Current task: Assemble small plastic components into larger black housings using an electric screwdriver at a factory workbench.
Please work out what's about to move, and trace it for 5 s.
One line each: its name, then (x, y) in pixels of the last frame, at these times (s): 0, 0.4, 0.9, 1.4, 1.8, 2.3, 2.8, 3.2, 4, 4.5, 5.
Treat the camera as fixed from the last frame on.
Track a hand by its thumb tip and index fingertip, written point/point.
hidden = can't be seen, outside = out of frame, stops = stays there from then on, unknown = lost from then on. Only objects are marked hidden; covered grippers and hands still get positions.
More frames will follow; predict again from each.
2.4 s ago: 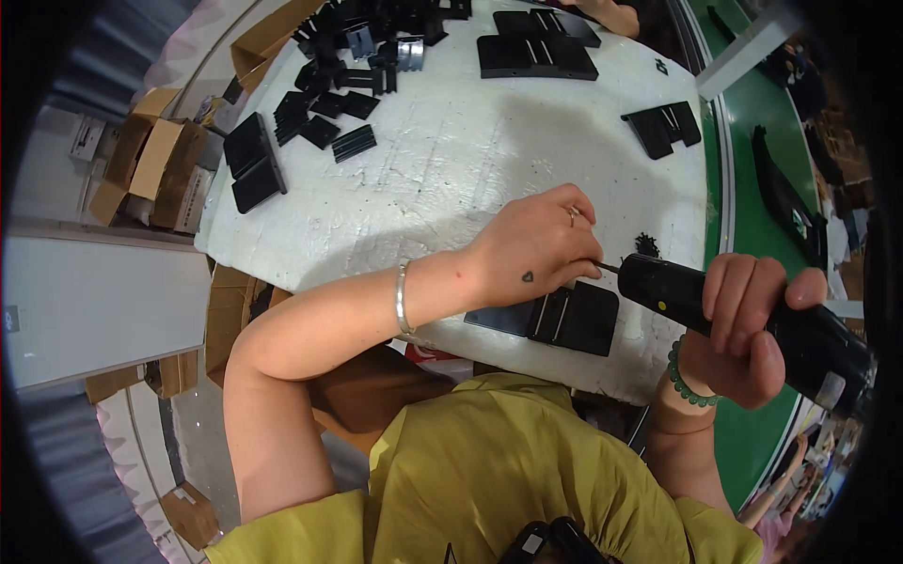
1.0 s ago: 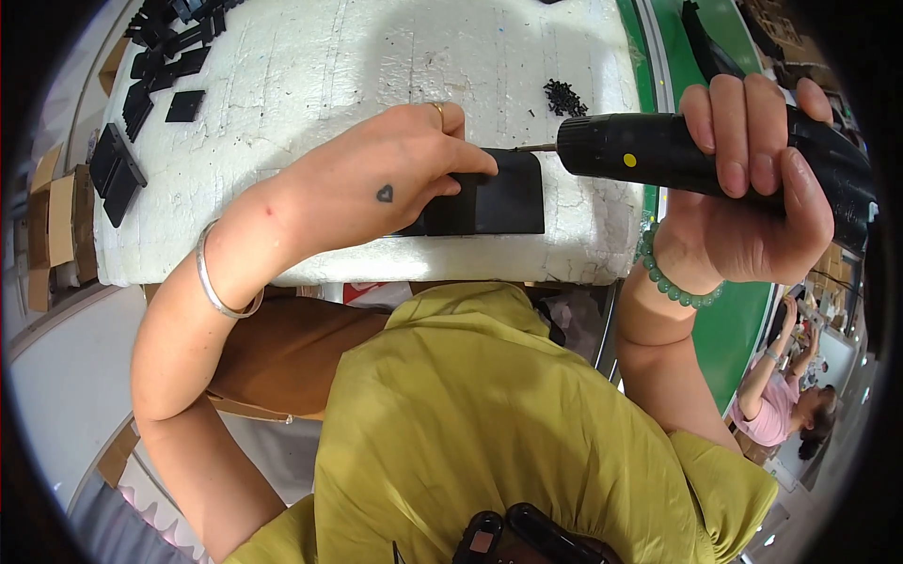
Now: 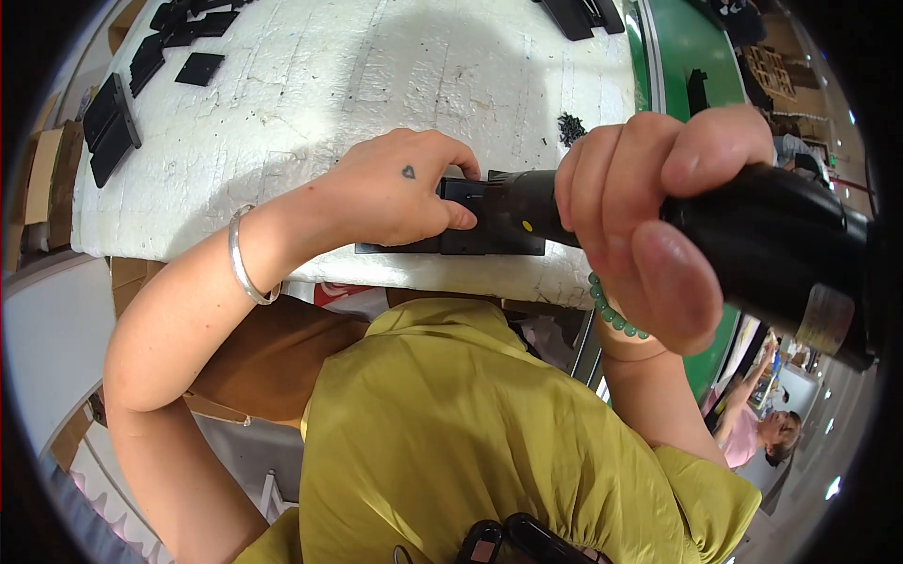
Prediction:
black electric screwdriver: (684, 240) (676, 225) (726, 104) (754, 170) (790, 261) (778, 306) (700, 291) (658, 324) (666, 129) (627, 124) (559, 114)
black plastic housing: (454, 219) (454, 219) (453, 197) (481, 195) (481, 195) (481, 195) (481, 195) (449, 197) outside (426, 122) (111, 51)
small black plastic plate: (463, 214) (466, 214) (446, 193) hidden hidden hidden (457, 187) (460, 193) outside outside (157, 34)
left hand: (469, 214)/(467, 179) (469, 220)/(463, 183) (445, 204)/(450, 160) (515, 165)/(511, 126) (531, 182)/(528, 164) (529, 198)/(523, 180) (444, 167)/(441, 94) (458, 199)/(439, 157) outside (195, 31)/(310, 44) (154, 123)/(160, 119)
right hand: (642, 231)/(690, 142) (567, 213)/(631, 149) (710, 77)/(707, 44) (745, 147)/(762, 104) (825, 318)/(860, 256) (812, 398)/(862, 338) (657, 296)/(710, 188) (549, 337)/(634, 256) (698, 102)/(670, 19) (513, 191)/(506, 69) (542, 66)/(511, 27)

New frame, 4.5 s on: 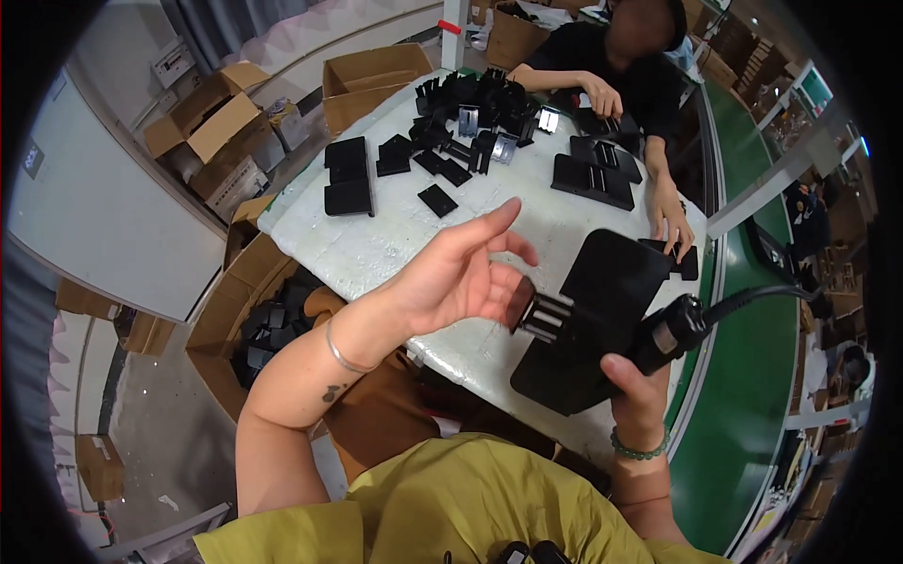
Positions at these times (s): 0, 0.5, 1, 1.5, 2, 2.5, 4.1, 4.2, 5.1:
black electric screwdriver: (660, 338) (634, 331) (646, 335) (705, 346) (745, 356) (732, 326) (740, 363) (746, 367) (729, 373)
black plastic housing: (590, 321) (455, 174) (291, 188) hidden hidden hidden hidden hidden hidden
black plastic housing: (348, 176) (348, 176) (303, 209) hidden hidden hidden hidden hidden hidden
black plastic housing: (593, 183) (593, 183) (593, 183) (593, 183) (599, 239) (586, 374) (555, 379) stops
small black plastic plate: (525, 198) (452, 169) hidden hidden hidden hidden hidden hidden hidden
small black plastic plate: (437, 200) (437, 200) (437, 200) (437, 200) (437, 200) (437, 200) (437, 200) (437, 200) (469, 221)
left hand: (516, 223)/(550, 262) (424, 223)/(428, 224) (270, 226)/(278, 228) (444, 249)/(449, 217) (558, 245)/(584, 204) (536, 390)/(589, 337) (637, 339)/(646, 322) (629, 332)/(637, 317) (468, 215)/(483, 207)
right hand: (605, 360)/(618, 304) (633, 306)/(626, 276) (646, 310)/(641, 286) (703, 331)/(699, 296) (752, 334)/(759, 310) (727, 303)/(735, 287) (756, 367)/(779, 329) (760, 371)/(784, 333) (768, 386)/(786, 343)

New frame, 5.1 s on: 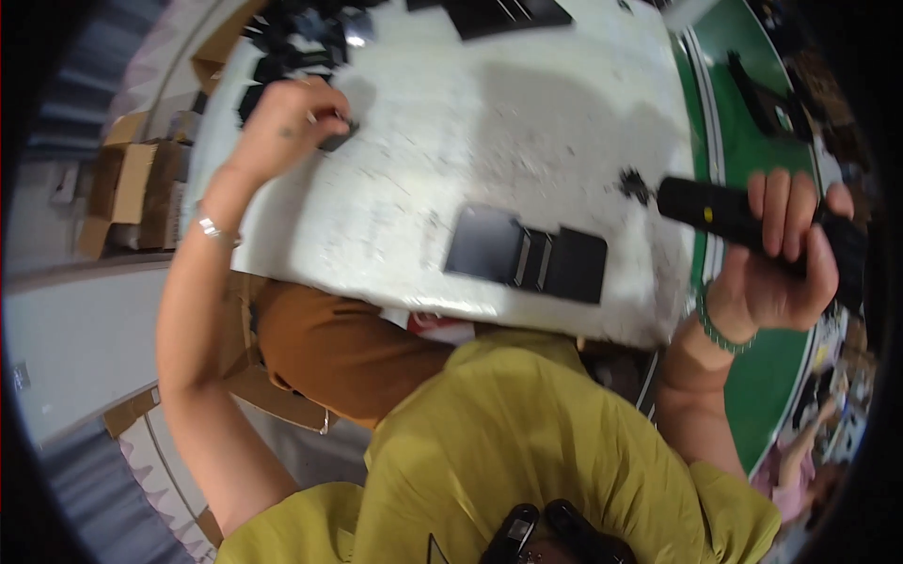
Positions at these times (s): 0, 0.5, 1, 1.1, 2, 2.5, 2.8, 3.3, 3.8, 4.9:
black electric screwdriver: (762, 226) (740, 246) (716, 275) (704, 283) (641, 287) (647, 285) (704, 134) (718, 143) (756, 225) (748, 356)
small black plastic plate: (336, 134) (531, 261) (531, 258) (528, 258) (531, 261) (533, 260) (532, 261) (532, 261) (532, 261) hidden
left hand: (336, 126)/(348, 108) (520, 240)/(521, 230) (520, 262)/(524, 208) (519, 269)/(520, 222) (534, 274)/(530, 228) (535, 271)/(529, 221) (526, 268)/(520, 212) (547, 173)/(548, 149) (559, 185)/(581, 155) (544, 167)/(577, 194)
right hand: (823, 250)/(838, 182) (804, 273)/(818, 216) (768, 306)/(791, 227) (739, 320)/(765, 235) (582, 277)/(613, 218) (574, 269)/(603, 220) (677, 111)/(681, 76) (698, 116)/(705, 78) (803, 257)/(830, 184) (761, 469)/(835, 422)

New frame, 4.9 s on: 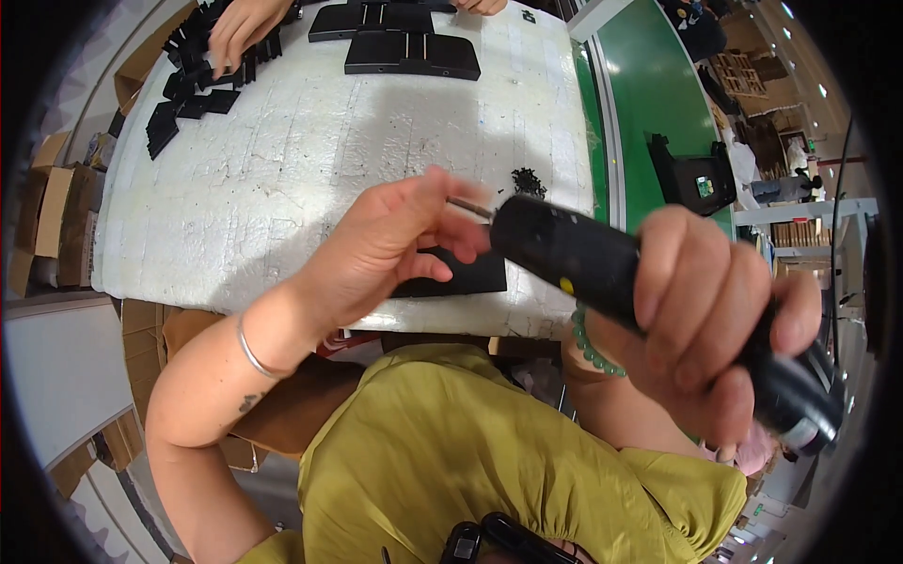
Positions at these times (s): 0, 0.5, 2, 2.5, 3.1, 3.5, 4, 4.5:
black electric screwdriver: (663, 299) (549, 311) (530, 189) (554, 203) (561, 200) (581, 238) (665, 180) (654, 170)
black plastic housing: (440, 274) (430, 252) (433, 135) (441, 227) (156, 215) (157, 207) stops
black plastic housing: (412, 55) (412, 55) (412, 55) (412, 55) (412, 55) (412, 55) (418, 73) (417, 250)
small black plastic plate: hidden (427, 255) (412, 138) (236, 178) (154, 214) hidden hidden hidden
left hand: (426, 157)/(466, 187) (416, 271)/(410, 218) (419, 186)/(399, 146) (219, 148)/(292, 154) (127, 227)/(112, 205) (369, 108)/(372, 75) (389, 95)/(406, 39) (394, 284)/(423, 195)
right hand: (715, 412)/(792, 338) (546, 335)/(574, 245) (490, 196)/(516, 114) (463, 272)/(477, 180) (481, 214)/(504, 146) (498, 247)/(522, 195) (638, 160)/(656, 122) (628, 150)/(646, 118)

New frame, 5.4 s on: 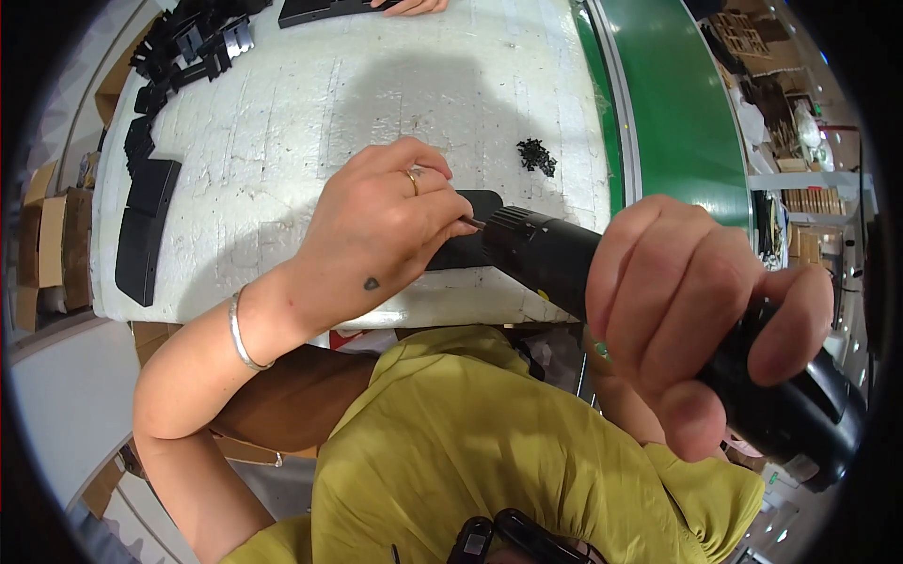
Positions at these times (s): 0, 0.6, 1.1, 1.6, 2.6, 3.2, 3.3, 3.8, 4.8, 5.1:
black electric screwdriver: (670, 321) (591, 195) (549, 191) (640, 147) (709, 148) (739, 187) (745, 196) (688, 231) (494, 317) (517, 279)
black plastic housing: (449, 237) (449, 237) (449, 237) (430, 234) (424, 223) (424, 223) (424, 223) (424, 223) (412, 219) (404, 210)
left hand: (456, 235)/(460, 210) (431, 242)/(420, 197) (434, 237)/(423, 197) (423, 235)/(414, 197) (516, 156)/(518, 136) (527, 151)/(527, 138) (535, 156)/(532, 144) (426, 153)/(413, 124) (426, 219)/(412, 176) (416, 212)/(406, 164)
right hand: (666, 450)/(787, 363) (510, 199)/(522, 72) (446, 217)/(480, 126) (534, 156)/(553, 65) (699, 121)/(717, 75) (747, 186)/(780, 124) (754, 199)/(791, 134) (711, 240)/(765, 142) (435, 337)/(483, 275) (454, 278)/(485, 188)

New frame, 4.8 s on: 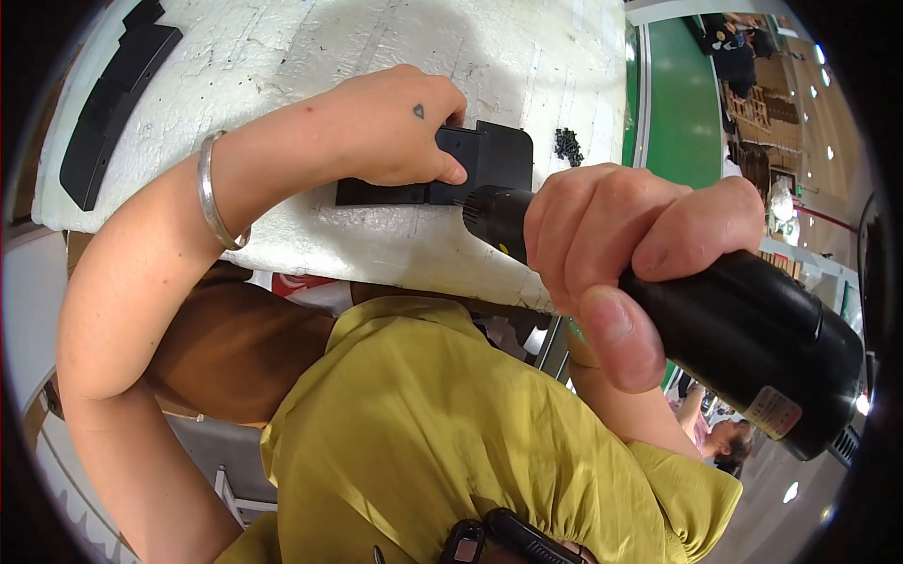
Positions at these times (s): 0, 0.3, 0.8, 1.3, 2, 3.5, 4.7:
black electric screwdriver: (670, 296) (701, 264) (546, 57) (599, 46) (584, 122) (726, 199) (792, 286)
black plastic housing: (440, 166) (433, 155) (550, 65) (518, 12) (76, 155) hidden hidden
black plastic housing: outside outside outside outside outside outside (480, 189)
left hand: (451, 172)/(441, 123) (442, 161)/(438, 109) (398, 14)/outside (163, 55)/(247, 38) (59, 216)/(70, 199) outside (538, 169)/(555, 158)
right hand: (565, 307)/(667, 250) (631, 244)/(692, 170) (508, 141)/(491, 67) (585, 124)/(515, 23) (592, 78)/(563, 49) (736, 183)/(733, 151) (804, 310)/(847, 253)

